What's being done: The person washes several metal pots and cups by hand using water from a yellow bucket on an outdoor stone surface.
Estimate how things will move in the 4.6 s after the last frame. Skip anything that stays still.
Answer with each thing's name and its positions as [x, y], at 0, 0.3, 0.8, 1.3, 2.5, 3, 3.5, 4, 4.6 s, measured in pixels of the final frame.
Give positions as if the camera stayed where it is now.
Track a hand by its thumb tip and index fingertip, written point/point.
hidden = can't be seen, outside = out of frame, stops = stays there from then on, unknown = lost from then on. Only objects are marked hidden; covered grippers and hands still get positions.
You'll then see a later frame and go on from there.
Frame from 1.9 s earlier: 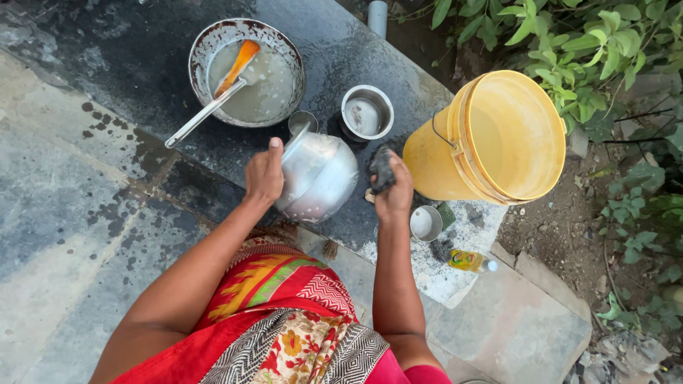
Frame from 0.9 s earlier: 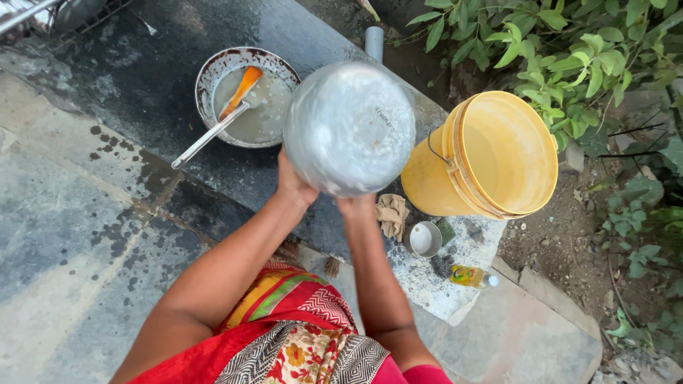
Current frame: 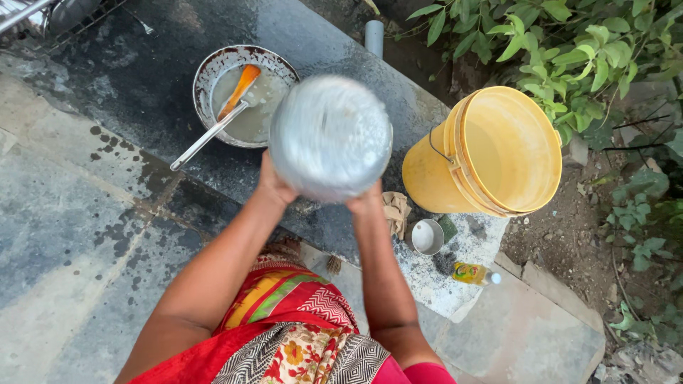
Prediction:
round aluminium pot: [331, 139] [330, 141] [332, 199] [318, 200] [320, 198] stops
left hand: [282, 136]/[306, 130] [299, 147]/[316, 138] [332, 199]/[326, 171] [335, 204]/[342, 192] [339, 206]/[345, 193] [334, 207]/[344, 194] [338, 208]/[346, 195] [336, 211]/[346, 197] [334, 206]/[344, 190]
right hand: [364, 155]/[350, 146] [370, 169]/[360, 152] [339, 201]/[341, 195] [299, 242]/[305, 211] [293, 234]/[299, 212] [307, 233]/[307, 207] [317, 237]/[314, 211] [298, 237]/[301, 208] [307, 231]/[309, 205]

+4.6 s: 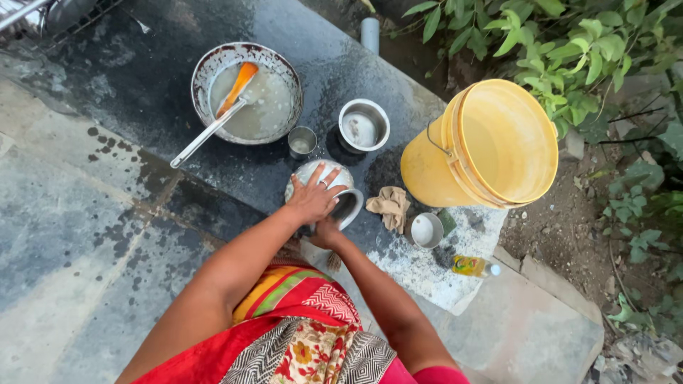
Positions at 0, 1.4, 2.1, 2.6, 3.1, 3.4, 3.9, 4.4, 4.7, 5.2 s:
left hand: [334, 203]/[344, 187] [339, 196]/[341, 175] [336, 198]/[342, 185] [335, 193]/[342, 180] [331, 188]/[337, 173] [324, 182]/[328, 167] [328, 188]/[335, 174] [331, 190]/[338, 176] stops
right hand: [309, 230]/[310, 204] [305, 226]/[311, 206] [324, 230]/[323, 208] [311, 218]/[309, 209] [305, 203]/[303, 190] [303, 204]/[302, 194] [299, 208]/[296, 198] [299, 200]/[298, 188] [300, 209]/[298, 200] [300, 200]/[298, 193]

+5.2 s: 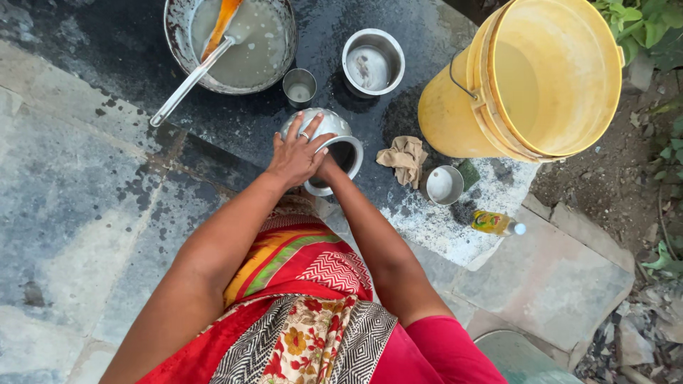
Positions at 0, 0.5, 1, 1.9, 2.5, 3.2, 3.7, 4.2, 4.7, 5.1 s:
round aluminium pot: [322, 150] [321, 151] [321, 152] [322, 153] [324, 151] [315, 155] [313, 159] stops
dark scrubber: hidden hidden hidden hidden [343, 163] [306, 188] hidden hidden hidden hidden
left hand: [324, 153]/[333, 135] [323, 153]/[332, 135] [323, 155]/[333, 138] [327, 160]/[339, 144] [328, 156]/[339, 139] [328, 153]/[335, 140] [326, 160]/[335, 148] [326, 161]/[335, 150] [325, 165]/[335, 153] [325, 159]/[333, 147]
right hand: [295, 161]/[294, 153] [307, 162]/[312, 154] [300, 172]/[302, 156] [300, 175]/[294, 163] [324, 197]/[319, 173] [300, 192]/[301, 173] [313, 189]/[317, 176] [305, 181]/[310, 162] [298, 202]/[297, 180] [295, 200]/[297, 177]

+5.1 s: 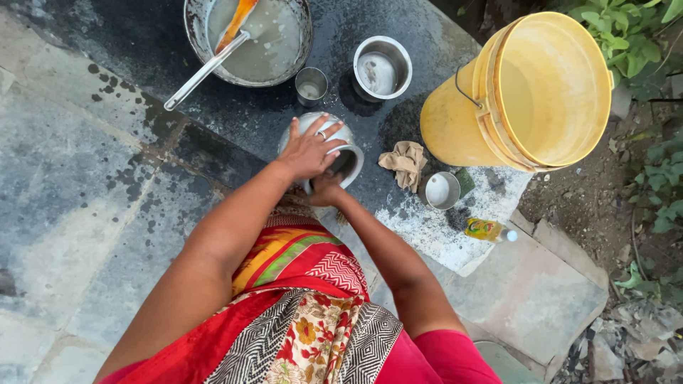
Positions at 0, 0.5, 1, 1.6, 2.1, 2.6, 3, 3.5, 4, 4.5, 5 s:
round aluminium pot: [321, 154] [328, 150] [325, 151] [328, 151] [327, 152] [329, 154] [335, 153] [329, 152] [328, 157] stops
left hand: [335, 155]/[343, 144] [341, 153]/[348, 138] [339, 154]/[348, 142] [339, 151]/[347, 140] [340, 158]/[351, 146] [343, 161]/[353, 149] [351, 161]/[360, 148] [348, 154]/[353, 139] [346, 160]/[353, 150] stops
right hand: [299, 196]/[301, 173] [306, 184]/[307, 161] [314, 177]/[313, 173] [318, 174]/[319, 157] [305, 180]/[304, 160] [302, 193]/[299, 170] [314, 185]/[315, 161] [316, 177]/[315, 165] [322, 185]/[315, 166] [321, 177]/[313, 157] [322, 173]/[315, 150]

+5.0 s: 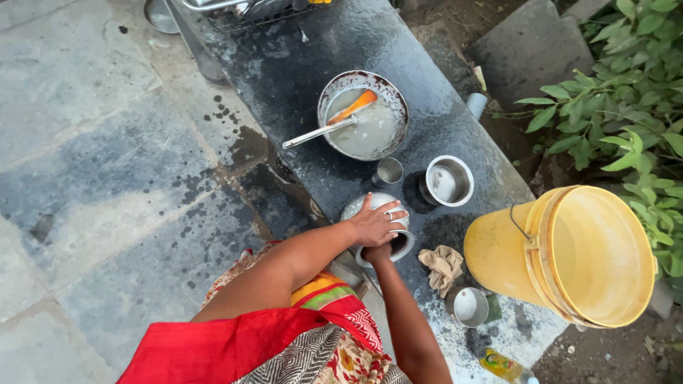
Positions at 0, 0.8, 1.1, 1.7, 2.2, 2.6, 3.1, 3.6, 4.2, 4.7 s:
left hand: [394, 237]/[401, 230] [391, 235]/[399, 228] [390, 236]/[398, 229] [391, 237]/[400, 230] [389, 232]/[399, 224] [389, 227]/[398, 215] [387, 230]/[398, 221] stops
right hand: [363, 239]/[364, 217] [362, 242]/[363, 227] [353, 241]/[351, 228] [361, 267]/[363, 251] [346, 259]/[352, 237] [355, 257]/[359, 248] [354, 266]/[355, 251] [355, 236]/[355, 219] [362, 242]/[371, 224] [367, 267]/[371, 236]

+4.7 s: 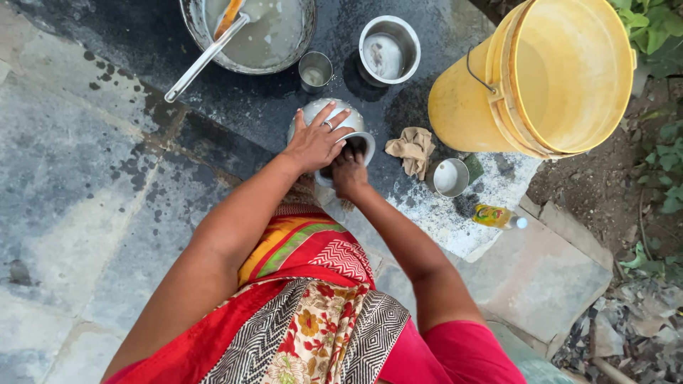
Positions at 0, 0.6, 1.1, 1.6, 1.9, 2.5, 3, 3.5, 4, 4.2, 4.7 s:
round aluminium pot: [332, 142] [332, 138] [327, 134] [327, 134] [326, 133] [325, 134] [324, 135] [321, 136] [367, 132] [391, 129] [401, 132]
dark scrubber: [353, 147] hidden hidden hidden [317, 171] [332, 152] [345, 136] [329, 152] [361, 149] [375, 147] [415, 143]
left hand: [341, 145]/[350, 131] [341, 144]/[351, 128] [339, 139]/[344, 119] [337, 140]/[347, 123] [336, 139]/[344, 124] [334, 140]/[344, 123] [332, 136]/[342, 120] [331, 132]/[338, 117] [320, 106]/[319, 91] [319, 105]/[318, 86] [315, 101]/[315, 106]
right hand: [339, 187]/[332, 155] [302, 173]/[304, 153] [306, 157]/[309, 143] [297, 177]/[297, 148] [319, 185]/[313, 157] [318, 162]/[313, 151] [330, 156]/[330, 142] [331, 174]/[320, 159] [371, 169]/[358, 158] [388, 164]/[380, 156] [407, 148]/[414, 137]

